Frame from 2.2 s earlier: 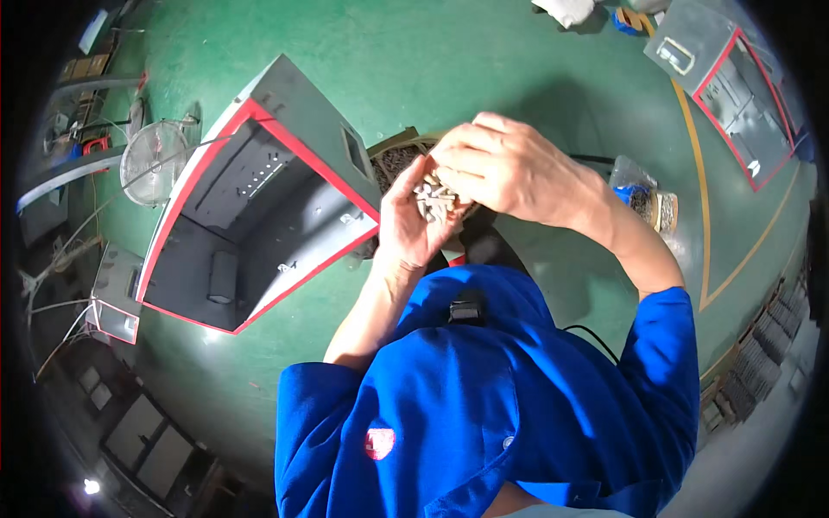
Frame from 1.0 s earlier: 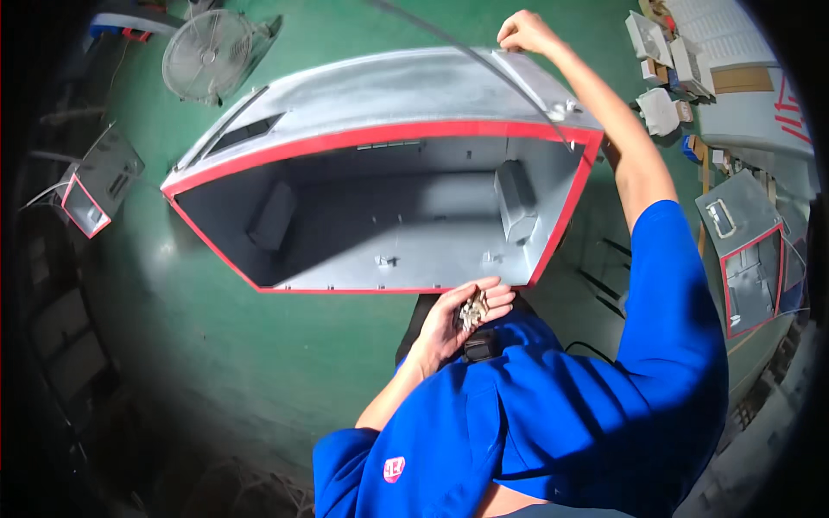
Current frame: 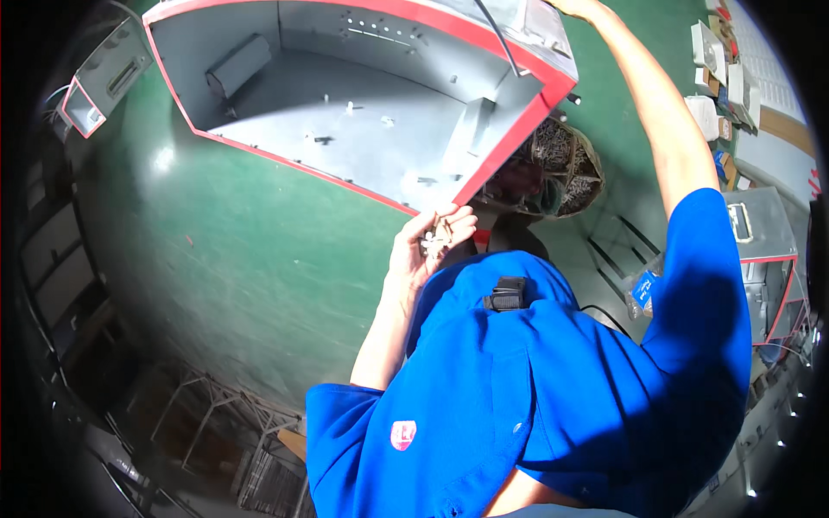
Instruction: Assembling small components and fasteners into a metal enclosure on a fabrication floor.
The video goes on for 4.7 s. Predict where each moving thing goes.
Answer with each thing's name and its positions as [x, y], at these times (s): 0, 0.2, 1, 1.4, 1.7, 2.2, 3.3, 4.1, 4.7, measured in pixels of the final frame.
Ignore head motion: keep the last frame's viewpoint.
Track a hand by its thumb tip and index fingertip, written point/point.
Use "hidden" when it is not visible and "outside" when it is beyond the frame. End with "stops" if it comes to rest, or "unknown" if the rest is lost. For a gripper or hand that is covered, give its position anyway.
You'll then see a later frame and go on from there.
handful of small beige plugs: [437, 237] [438, 247] [488, 247] hidden hidden hidden hidden hidden [675, 303]
left hand: [428, 209]/[452, 204] [424, 219]/[444, 210] [499, 211]/[524, 199] [576, 231]/[596, 235] [611, 249]/[627, 252] [636, 275]/[649, 279] [674, 261]/[680, 270] [694, 272]/[693, 285] [689, 291]/[683, 304]
right hand: outside [531, 4]/[530, 4] [515, 260]/[521, 253] [574, 277]/[579, 274] [606, 285]/[609, 279] [634, 305]/[636, 296] [679, 290]/[678, 287] [712, 306]/[712, 297] [701, 304]/[700, 302]

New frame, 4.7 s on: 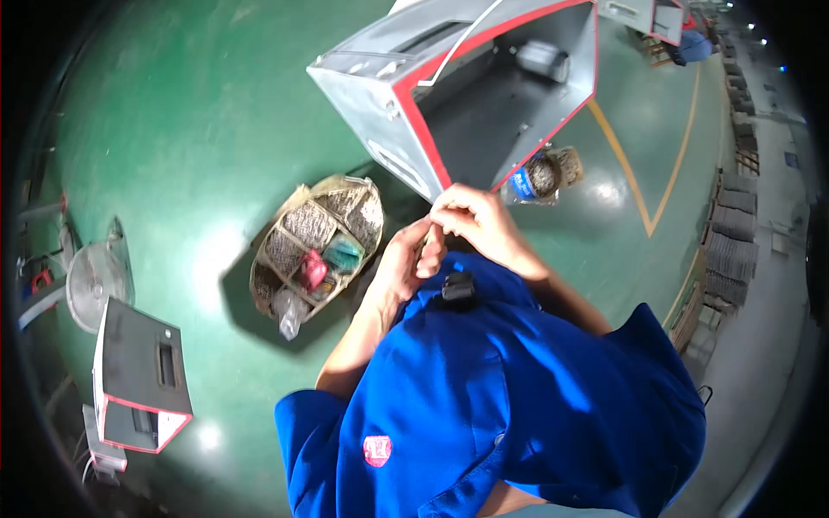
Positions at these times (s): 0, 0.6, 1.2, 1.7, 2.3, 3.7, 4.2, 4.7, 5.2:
handful of small beige plugs: [422, 249] [440, 253] [469, 229] [487, 215] [513, 199] [527, 209] [512, 211] hidden hidden
left hand: [427, 216]/[434, 235] [421, 215]/[433, 234] [445, 201]/[463, 208] [474, 189]/[485, 188] [501, 172]/[512, 190] [510, 177]/[525, 172] [500, 183]/[515, 180] [509, 185]/[520, 185] [524, 187]/[534, 191]
right hand: [439, 213]/[440, 211] [431, 214]/[425, 216] [549, 150]/[551, 147] [601, 83]/[596, 82] [562, 86]/[556, 85] [547, 197]/[545, 193] [533, 208]/[532, 203] [525, 209]/[530, 202] [532, 209]/[539, 204]

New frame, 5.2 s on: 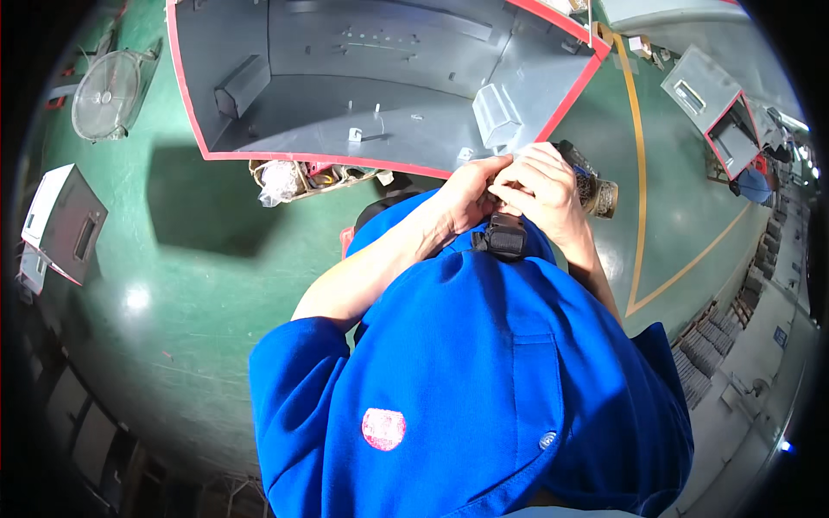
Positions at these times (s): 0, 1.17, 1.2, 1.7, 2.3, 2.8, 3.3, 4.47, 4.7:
left hand: [507, 155]/[520, 169] [515, 170]/[529, 175] [517, 170]/[532, 175] [538, 178]/[550, 182] [528, 162]/[540, 170] [543, 152]/[554, 166] [544, 141]/[562, 163] [569, 168]/[575, 187] [586, 168]/[589, 189]
right hand: [499, 186]/[513, 181] [506, 204]/[509, 197] [508, 205]/[511, 198] [538, 215]/[545, 209] [550, 205]/[557, 202] [552, 186]/[560, 181] [557, 187]/[562, 184] [590, 183]/[597, 183] [609, 183]/[610, 186]

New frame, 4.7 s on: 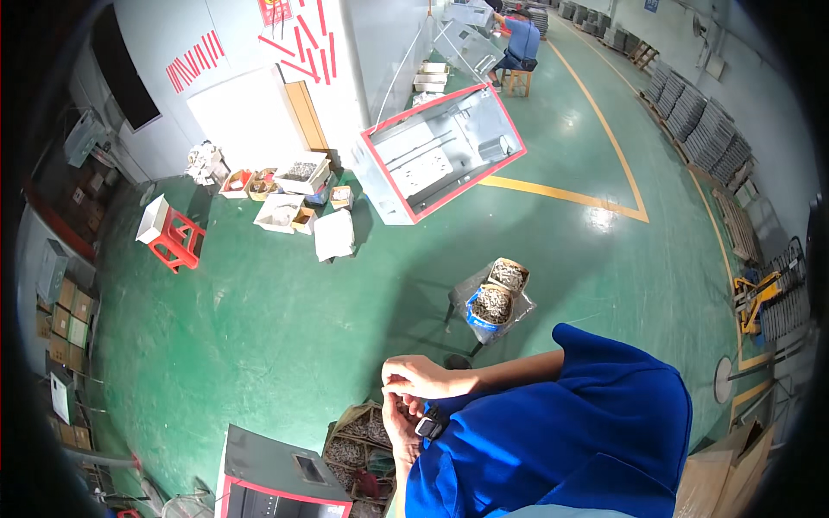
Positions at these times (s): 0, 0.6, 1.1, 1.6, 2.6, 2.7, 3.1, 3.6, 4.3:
handful of small beige plugs: [408, 409] [409, 397] [412, 396] [421, 394] [413, 403] [412, 404] [407, 408] [412, 407] [413, 403]
left hand: [382, 389]/[400, 390] [390, 377]/[406, 385] [393, 377]/[409, 384] [400, 382]/[416, 386] [390, 390]/[408, 395] stops
right hand: [387, 389]/[394, 383] [390, 371]/[397, 372] [387, 274]/[389, 270] [364, 173]/[363, 170] [345, 230]/[346, 222] [345, 230]/[346, 222] [349, 231]/[349, 223] [349, 237]/[349, 229] [341, 299]/[338, 284]

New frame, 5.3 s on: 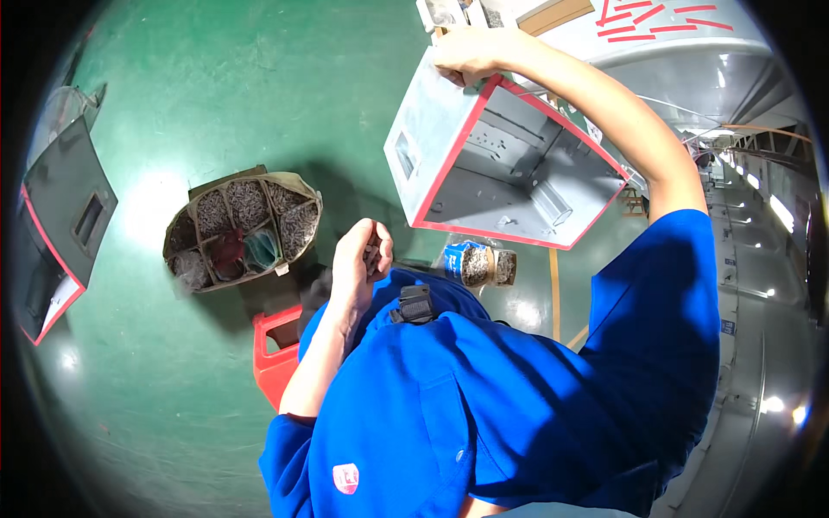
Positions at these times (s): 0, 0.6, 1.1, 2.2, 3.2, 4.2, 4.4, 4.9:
handful of small beige plugs: [372, 256] [371, 253] [399, 279] [490, 268] [484, 267] [561, 219] [554, 217] [549, 222]
left hand: [367, 220]/[384, 239] [376, 220]/[390, 237] [389, 227]/[415, 266] [496, 238]/[493, 268] [489, 244]/[494, 256] [559, 202]/[565, 208] [552, 194]/[557, 198] [543, 198]/[552, 202]
right hand: [473, 80]/[464, 79] [459, 89]/[465, 83] [408, 268]/[415, 244] [514, 255]/[517, 251] [609, 215]/[612, 212] [566, 171]/[564, 169] [576, 192]/[575, 189] [571, 226]/[576, 219]

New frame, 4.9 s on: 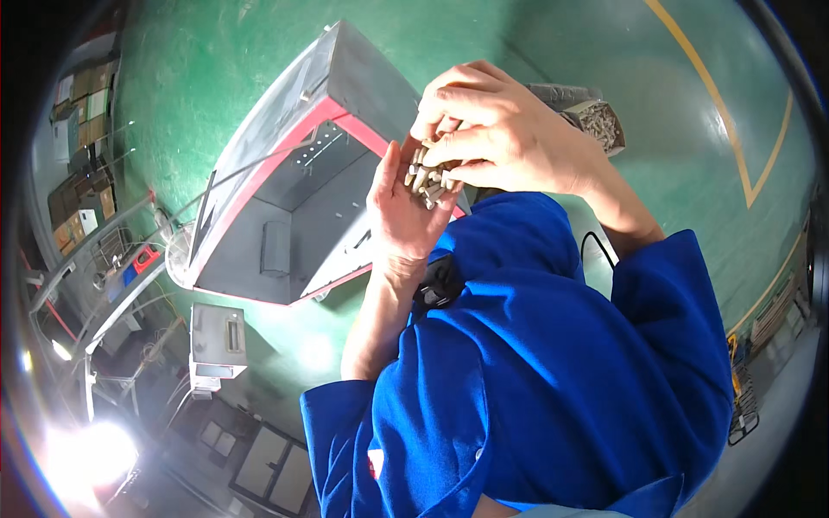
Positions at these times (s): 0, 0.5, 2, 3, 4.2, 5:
handful of small beige plugs: [429, 176] [412, 212] [401, 196] [392, 192] [428, 167] hidden
left hand: [379, 156]/[418, 130] [373, 176]/[403, 154] [377, 188]/[386, 160] [365, 183]/[383, 151] [404, 158]/[411, 139] [423, 145]/[438, 133]
right hand: [452, 174]/[442, 163] [435, 223]/[440, 219] [411, 201]/[407, 195] [339, 116]/[337, 109] [384, 127]/[389, 128] [442, 166]/[442, 159]

